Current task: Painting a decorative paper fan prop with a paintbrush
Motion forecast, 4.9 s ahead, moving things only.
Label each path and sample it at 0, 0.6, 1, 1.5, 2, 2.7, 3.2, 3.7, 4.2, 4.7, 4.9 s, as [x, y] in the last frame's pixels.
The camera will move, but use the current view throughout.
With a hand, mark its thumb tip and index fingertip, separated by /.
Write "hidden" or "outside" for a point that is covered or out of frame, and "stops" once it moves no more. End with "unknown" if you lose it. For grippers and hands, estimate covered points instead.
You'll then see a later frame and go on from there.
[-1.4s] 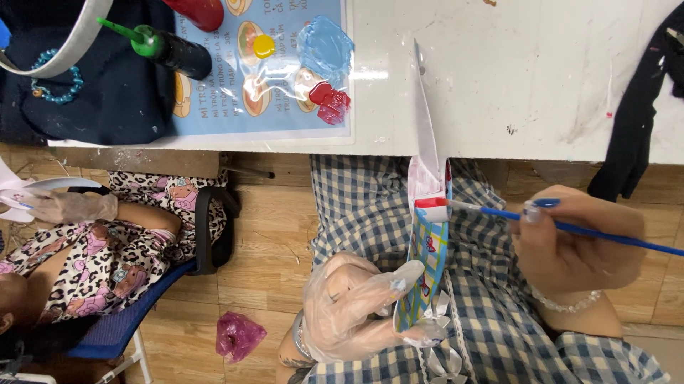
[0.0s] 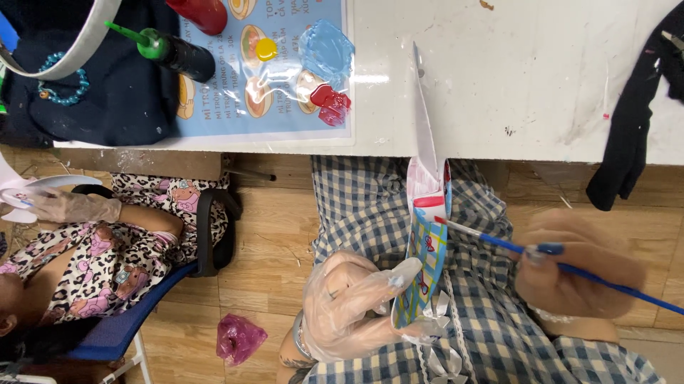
blue paintbrush: [563, 267] [553, 277] [552, 276] [550, 270] [555, 266] [557, 276] [550, 267] [570, 282] [549, 272] [575, 277] [546, 277]
right hand: [541, 251]/[558, 247] [511, 247]/[511, 251] [514, 257]/[517, 255] [511, 245]/[507, 249] [519, 243]/[522, 243] [521, 248]/[528, 258] [516, 246]/[513, 247] [541, 258]/[542, 275] [514, 248]/[530, 247] [548, 258]/[549, 270] [514, 256]/[530, 257]

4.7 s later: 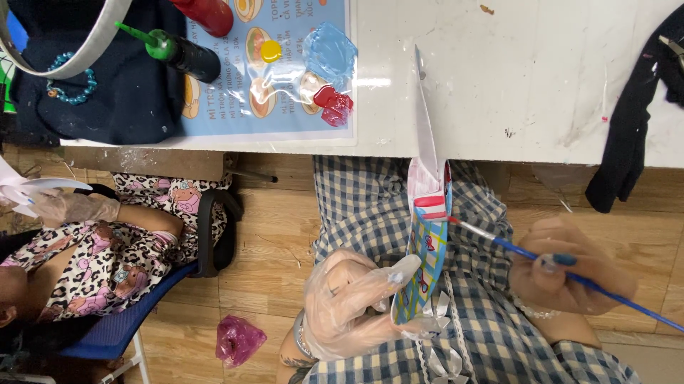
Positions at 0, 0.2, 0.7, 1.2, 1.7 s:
blue paintbrush: [575, 277] [547, 277] [568, 270] [507, 116] [376, 49]
painted paper fan prop: [430, 208] [430, 208] [429, 209] [424, 215] [415, 222]
left hand: [435, 328]/[403, 266] [433, 329]/[401, 268] [434, 329]/[404, 269] [415, 322]/[396, 277] [421, 328]/[398, 272]
right hand: [549, 259]/[550, 271] [514, 257]/[531, 258] [539, 248]/[533, 245] [454, 111]/[463, 104] [350, 72]/[363, 77]

